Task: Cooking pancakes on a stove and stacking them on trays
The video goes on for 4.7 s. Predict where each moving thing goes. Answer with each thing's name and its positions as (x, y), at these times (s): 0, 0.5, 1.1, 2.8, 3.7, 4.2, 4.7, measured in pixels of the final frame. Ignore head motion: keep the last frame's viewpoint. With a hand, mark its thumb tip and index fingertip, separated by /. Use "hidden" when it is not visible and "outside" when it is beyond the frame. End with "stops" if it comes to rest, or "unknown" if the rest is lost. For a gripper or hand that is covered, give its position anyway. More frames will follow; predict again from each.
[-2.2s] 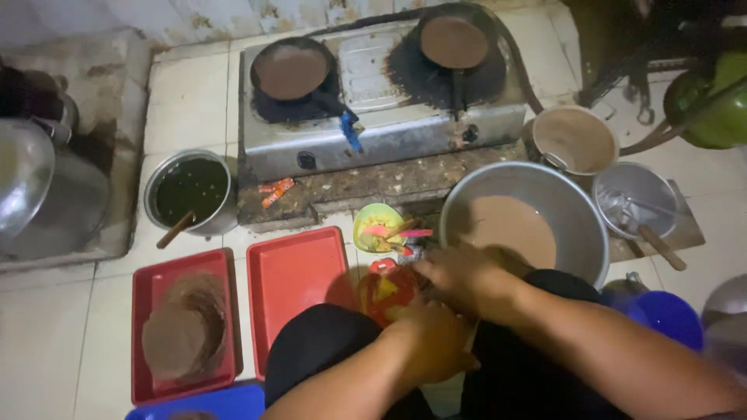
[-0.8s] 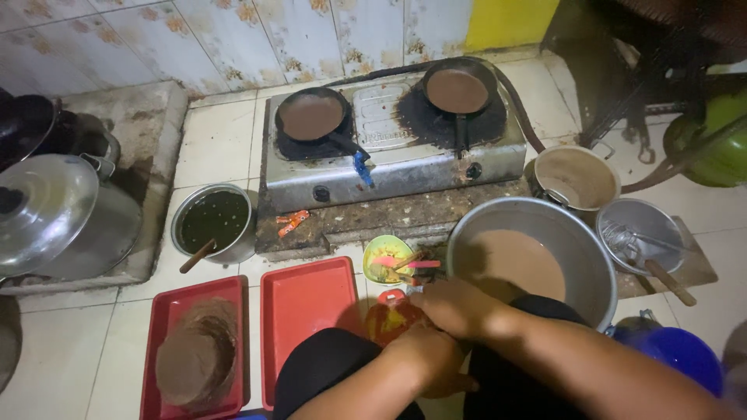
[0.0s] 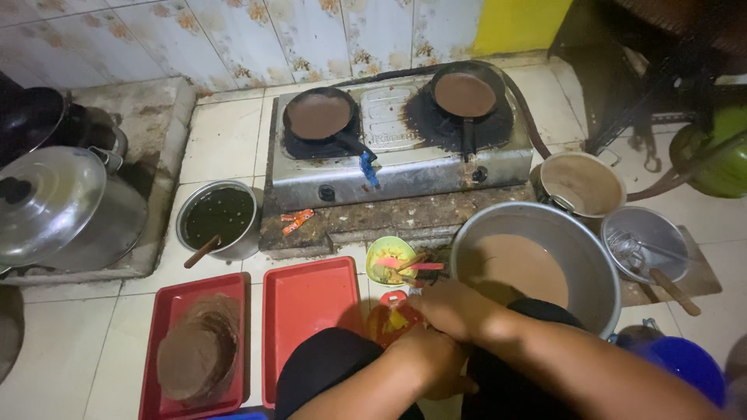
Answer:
black frying pan with blue-tipped handle: (321, 117) (321, 117) (321, 117) (297, 133) (305, 322) (292, 321) (276, 278)
thin brown pancake: (320, 117) (320, 117) (320, 117) (293, 133) hidden hidden (284, 332)
left hand: (468, 388)/(463, 349) (468, 391)/(452, 364) (465, 393)/(449, 362) unknown
right hand: (420, 318)/(400, 310) (406, 315)/(398, 311) (412, 315)/(404, 313) (343, 214)/(341, 209) (369, 358)/(355, 336) (352, 356)/(345, 332) (333, 327)/(336, 306)

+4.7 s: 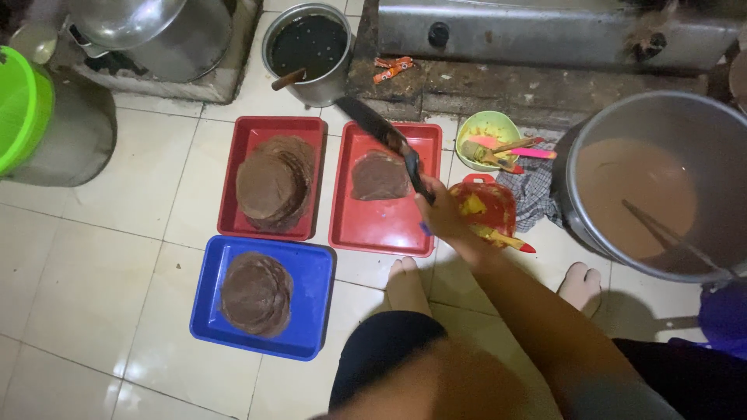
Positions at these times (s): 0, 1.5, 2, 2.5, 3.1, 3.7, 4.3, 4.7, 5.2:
black frying pan with blue-tipped handle: (371, 126) (372, 148) (415, 156) (422, 144) (445, 140) (450, 129) (448, 115) (423, 81) outside
yellow basting brush with red tip: (502, 238) (474, 209) (429, 170) (419, 172) (452, 134) (497, 126) (461, 172) (488, 222) (526, 225)
left hand: outside/(451, 399) (373, 240)/(371, 251) (391, 256)/(385, 266) (395, 250)/(392, 255) (406, 254)/(403, 258) (413, 248)/(409, 253) (406, 232)/(401, 232) (404, 211)/(397, 218) (505, 152)/(494, 169)
right hand: (413, 196)/(419, 178) (488, 216)/(484, 210) (455, 187)/(438, 170) (434, 194)/(426, 189) (473, 156)/(450, 139) (500, 164)/(499, 156) (475, 191)/(467, 184) (501, 228)/(493, 212) (685, 259)/(677, 262)

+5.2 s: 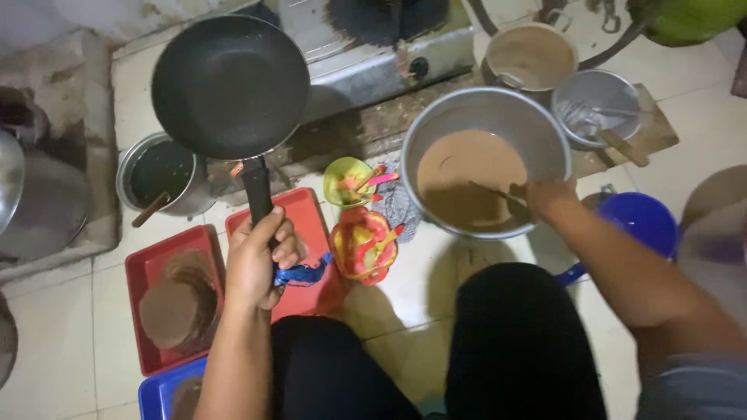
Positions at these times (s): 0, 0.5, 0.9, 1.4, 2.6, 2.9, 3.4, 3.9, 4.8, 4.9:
black frying pan with blue-tipped handle: (231, 89) (314, 97) (295, 101) (320, 107) (350, 135) (383, 137) (390, 134) (390, 145) (332, 149) (332, 163)
long metal ladle: (508, 196) (489, 177) (514, 179) (477, 166) (510, 134) (489, 111) (427, 116) (461, 101) (507, 176) (505, 186)
left hand: (278, 207)/(276, 224) (339, 197)/(335, 209) (333, 200)/(331, 210) (342, 210)/(340, 220) (355, 226)/(357, 229) (379, 225)/(378, 231) (388, 221)/(384, 228) (378, 224)/(375, 232) (343, 238)/(344, 247) (340, 246)/(343, 256)
right hand: (523, 202)/(521, 206) (502, 195)/(503, 187) (528, 197)/(524, 199) (491, 173)/(492, 178) (594, 118)/(577, 129) (580, 87)/(568, 98) (478, 92)/(471, 117) (540, 71)/(525, 94) (563, 173)/(552, 177) (554, 180)/(546, 183)

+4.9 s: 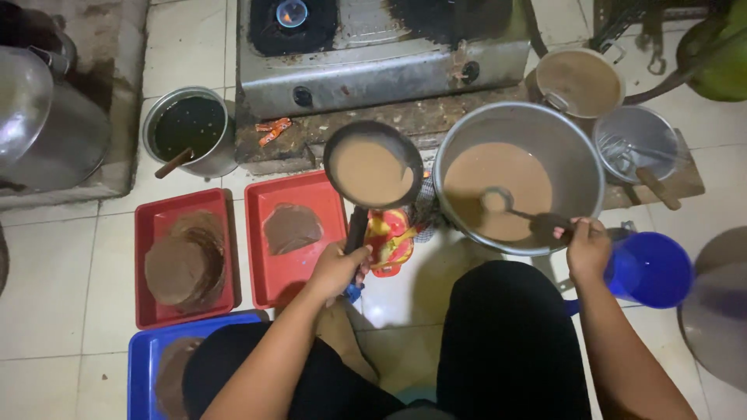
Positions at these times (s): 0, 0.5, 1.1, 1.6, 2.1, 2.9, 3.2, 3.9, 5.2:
black frying pan with blue-tipped handle: (372, 166) (373, 160) (355, 157) (384, 172) (366, 122) (386, 149) (358, 83) (331, 60) (306, 30)
left hand: (366, 250)/(367, 260) (370, 257)/(367, 262) (355, 253)/(354, 259) (376, 261)/(377, 264) (382, 243)/(375, 243) (382, 245)/(379, 248) (391, 209)/(384, 207) (349, 158)/(348, 163) (348, 151)/(342, 150)
right hand: (585, 220)/(576, 221) (593, 222)/(604, 223) (599, 218)/(599, 217) (603, 222)/(620, 210) (591, 238)/(598, 217) (539, 265)/(532, 255) (530, 253)/(520, 241) (513, 208)/(502, 192) (517, 197)/(503, 180)

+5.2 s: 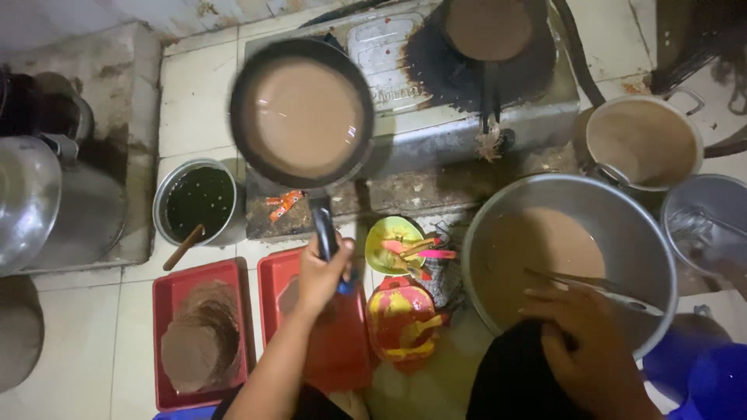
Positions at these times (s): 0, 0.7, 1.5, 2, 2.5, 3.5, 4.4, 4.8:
black frying pan with blue-tipped handle: (301, 114) (243, 25) (274, 55) (268, 74) (268, 74) hidden hidden hidden
left hand: (350, 247)/(344, 244) (301, 83)/(306, 95) (332, 90)/(345, 100) (288, 243)/(292, 235) (228, 399)/(233, 391) (272, 311)/(271, 303) (283, 293)/(277, 290) (287, 294)/(284, 286)
right hand: (547, 336)/(528, 313) (563, 343)/(541, 325) (576, 366)/(550, 346) (596, 333)/(571, 314) (505, 315)/(489, 297) (313, 289)/(310, 278) (321, 286)/(325, 277) (317, 289)/(315, 283)

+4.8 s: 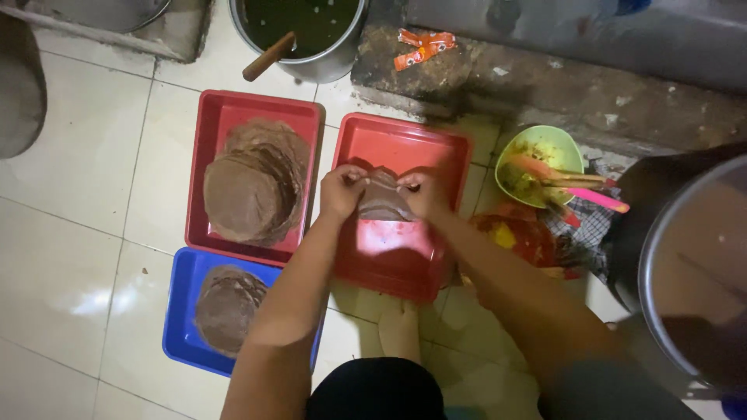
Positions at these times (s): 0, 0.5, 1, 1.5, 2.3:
thin brown pancake: (383, 196) (347, 225) (246, 344) (205, 316) (209, 320)
left hand: (366, 185)/(365, 174) (332, 230)/(317, 213) (232, 345)/(211, 329) (211, 335)/(197, 324) (239, 349)/(241, 344)
right hand: (397, 189)/(397, 182) (373, 214)/(369, 208) (272, 314)/(266, 309) (255, 290)/(243, 285) (258, 322)/(248, 324)

